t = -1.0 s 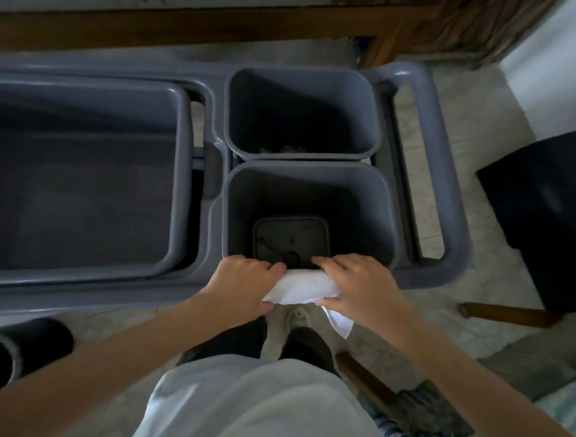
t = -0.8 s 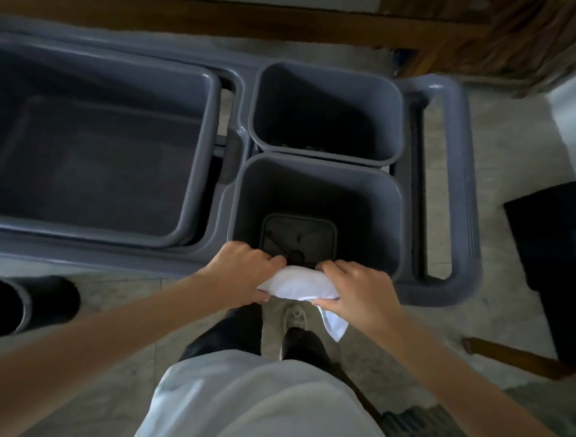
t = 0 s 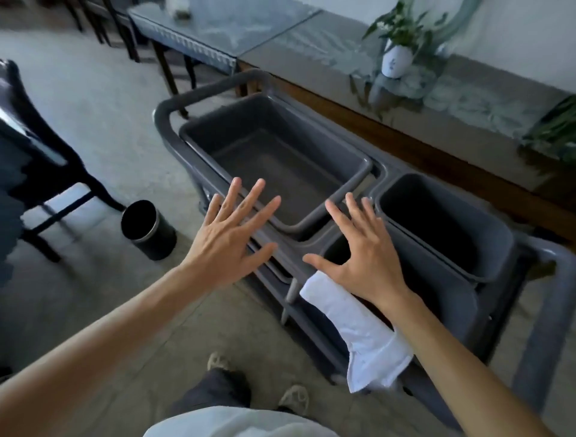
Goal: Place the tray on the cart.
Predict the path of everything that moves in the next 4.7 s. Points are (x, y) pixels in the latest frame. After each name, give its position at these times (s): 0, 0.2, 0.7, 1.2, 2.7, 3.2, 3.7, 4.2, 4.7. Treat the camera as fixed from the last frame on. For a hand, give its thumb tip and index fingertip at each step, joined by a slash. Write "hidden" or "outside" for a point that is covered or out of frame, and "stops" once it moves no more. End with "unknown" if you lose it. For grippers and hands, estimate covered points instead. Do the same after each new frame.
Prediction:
black tray with dishes and litter: hidden hidden outside outside outside outside outside (28, 140) (177, 137)
left hand: (274, 245)/(276, 199) (184, 232)/(174, 184) outside outside outside outside outside outside (125, 87)/(127, 92)
right hand: (308, 256)/(332, 200) (220, 236)/(238, 172) outside outside outside outside outside (125, 144)/(137, 130) (252, 160)/(266, 165)

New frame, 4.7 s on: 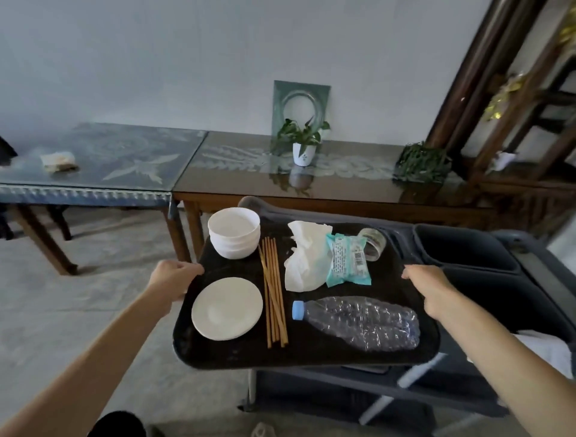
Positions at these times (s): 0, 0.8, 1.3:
black tray with dishes and litter: (304, 293) (320, 251) (319, 252)
left hand: (201, 273)/(203, 276) (247, 200)/(257, 225) (250, 211)/(258, 231)
right hand: (401, 275)/(400, 272) (417, 238)/(392, 253) (411, 243)/(390, 254)

